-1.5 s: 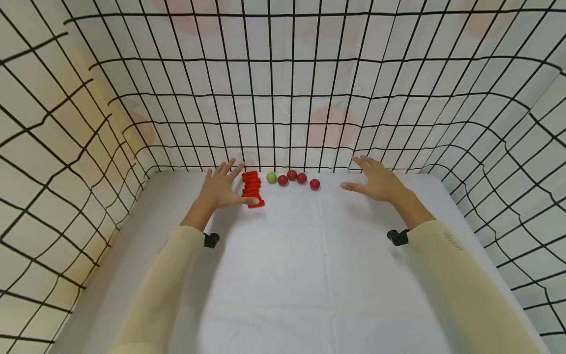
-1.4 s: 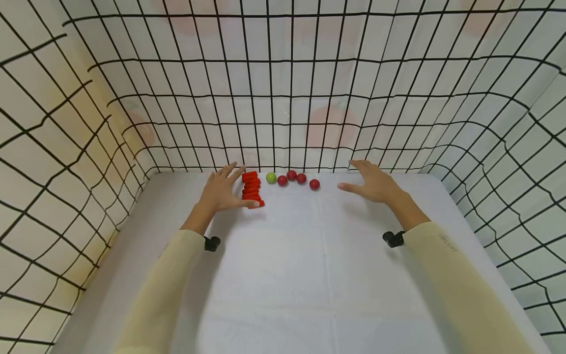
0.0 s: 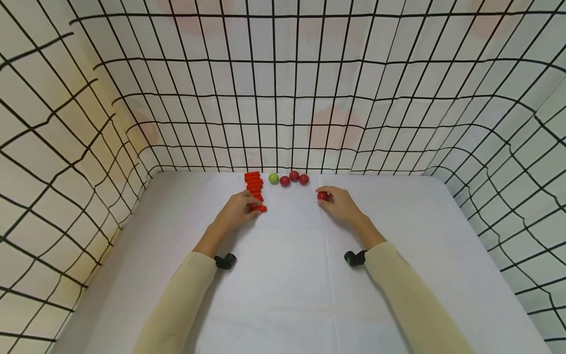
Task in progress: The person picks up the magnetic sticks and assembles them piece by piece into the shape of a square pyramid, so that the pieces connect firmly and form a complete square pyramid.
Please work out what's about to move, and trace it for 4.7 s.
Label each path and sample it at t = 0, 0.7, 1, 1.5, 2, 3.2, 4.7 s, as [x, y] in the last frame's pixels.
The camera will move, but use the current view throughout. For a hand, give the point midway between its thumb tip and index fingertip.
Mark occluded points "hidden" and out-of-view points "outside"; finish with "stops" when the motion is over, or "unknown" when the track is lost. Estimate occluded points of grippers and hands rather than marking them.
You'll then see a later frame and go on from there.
dark red magnetic ball: [323, 197] [328, 208] [325, 209] [319, 213] stops
dark red magnetic ball: [285, 181] [285, 181] [285, 181] [285, 181] [285, 181] [285, 181] [289, 210]
red magnetic stick: [259, 208] [277, 216] [289, 216] [302, 215] [304, 215] stops
left hand: [266, 210] [284, 217] [294, 217] [306, 217] [308, 217] [294, 182] [295, 210]
right hand: [321, 196] [330, 208] [326, 210] [321, 214] stops

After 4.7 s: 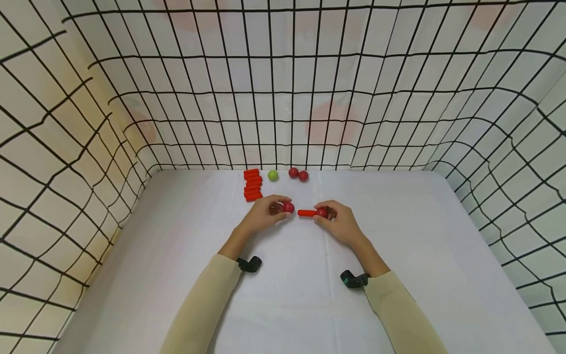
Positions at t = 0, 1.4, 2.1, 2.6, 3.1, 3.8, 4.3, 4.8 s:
dark red magnetic ball: [322, 211] [322, 213] [326, 216] [327, 228] [329, 242] [319, 241] [315, 238] [315, 239]
dark red magnetic ball: [288, 207] [289, 213] [296, 212] [303, 212] [315, 215] [316, 212] stops
red magnetic stick: [307, 212] [303, 214] [309, 216] [314, 220] [320, 226] [318, 228] stops
red magnetic stick: [254, 198] [254, 198] [254, 198] [254, 196] [256, 202] [275, 205] [295, 211] [299, 211]
left hand: [294, 207] [295, 214] [287, 203] [258, 197] [259, 203] [279, 206] [298, 211] [300, 212]

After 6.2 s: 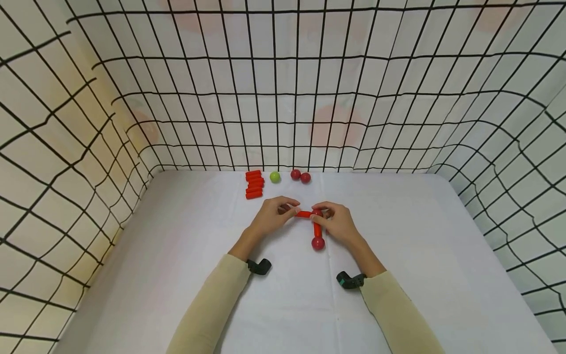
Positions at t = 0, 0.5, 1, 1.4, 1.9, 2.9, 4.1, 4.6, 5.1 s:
dark red magnetic ball: [305, 178] [305, 178] [306, 178] [300, 185] [291, 199] [289, 213] stops
left hand: [303, 207] [310, 185] [314, 182] [308, 186] [299, 199] [295, 214] [277, 201] [259, 194] [259, 198]

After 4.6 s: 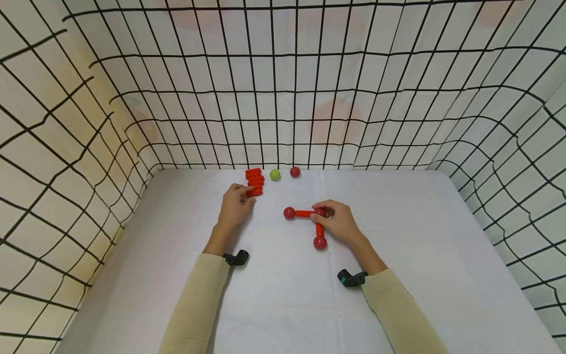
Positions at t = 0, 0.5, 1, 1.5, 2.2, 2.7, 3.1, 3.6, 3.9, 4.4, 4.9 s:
dark red magnetic ball: [319, 243] [319, 243] [300, 243] [288, 239] stops
dark red magnetic ball: [319, 212] [320, 213] [320, 225] [320, 238] stops
dark red magnetic ball: [289, 212] [290, 213] [305, 206] [313, 209] stops
red magnetic stick: [319, 229] [320, 229] [313, 235] [304, 238] stops
red magnetic stick: [303, 213] [304, 214] [314, 216] [316, 220] [314, 220] [314, 222] stops
red magnetic stick: [255, 193] [255, 196] [268, 202] [281, 208] [299, 208] stops
left hand: [259, 193] [259, 196] [272, 203] [284, 209] [300, 208] [301, 208] [301, 208] [298, 195] [296, 185] [301, 176] [302, 181]

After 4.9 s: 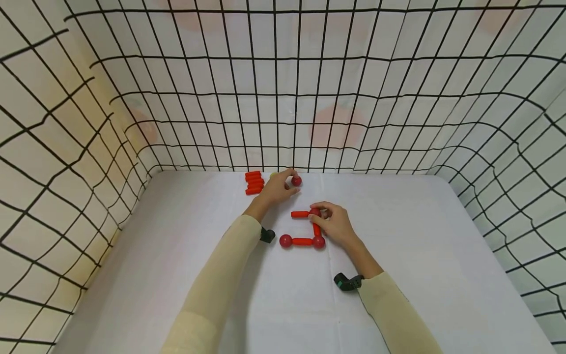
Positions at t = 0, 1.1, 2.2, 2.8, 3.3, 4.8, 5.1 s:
dark red magnetic ball: [296, 181] [285, 204] [285, 210] stops
red magnetic stick: [253, 191] [253, 191] [253, 191] [253, 191] [254, 191] [283, 224] [286, 224]
left hand: [302, 184] [290, 205] [289, 212] [271, 196] [257, 192] [286, 221] [289, 222]

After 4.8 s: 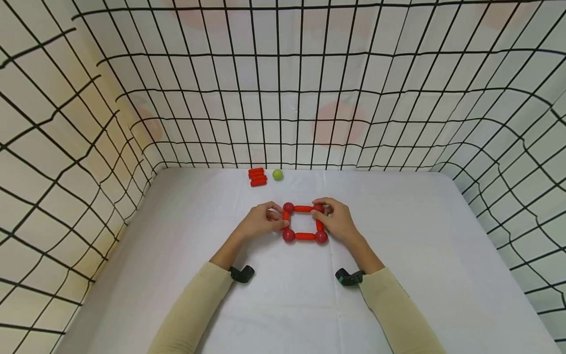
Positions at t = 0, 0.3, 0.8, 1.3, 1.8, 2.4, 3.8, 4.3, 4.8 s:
red magnetic stick: [258, 183] [258, 183] [258, 183] [258, 183] [258, 183] [258, 183] [258, 191] [269, 194] [283, 210]
left hand: [289, 218] [292, 219] [291, 215] [290, 214] [286, 209] [270, 188] [266, 192] [277, 197] [288, 213]
right hand: [316, 208] [316, 208] [317, 206] [318, 211] [316, 221] stops

